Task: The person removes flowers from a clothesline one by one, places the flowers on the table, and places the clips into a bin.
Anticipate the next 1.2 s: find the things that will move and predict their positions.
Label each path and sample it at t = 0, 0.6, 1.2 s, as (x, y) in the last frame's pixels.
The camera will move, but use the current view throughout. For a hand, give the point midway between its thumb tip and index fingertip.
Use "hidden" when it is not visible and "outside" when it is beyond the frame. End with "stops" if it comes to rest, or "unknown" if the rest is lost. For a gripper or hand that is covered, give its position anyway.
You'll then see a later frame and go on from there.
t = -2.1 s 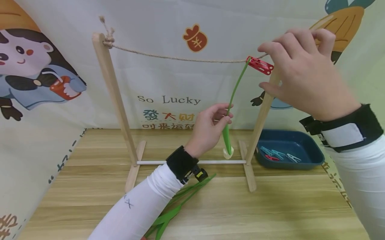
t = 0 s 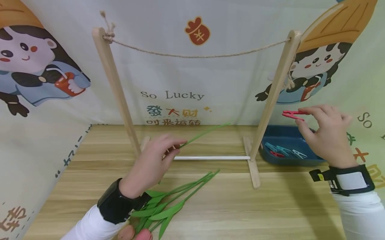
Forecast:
white tulip with green stem: (181, 147) (169, 170) (172, 178)
red clothespin: (294, 115) (290, 140) (285, 145)
left hand: (180, 145) (170, 167) (172, 174)
right hand: (285, 116) (283, 141) (277, 146)

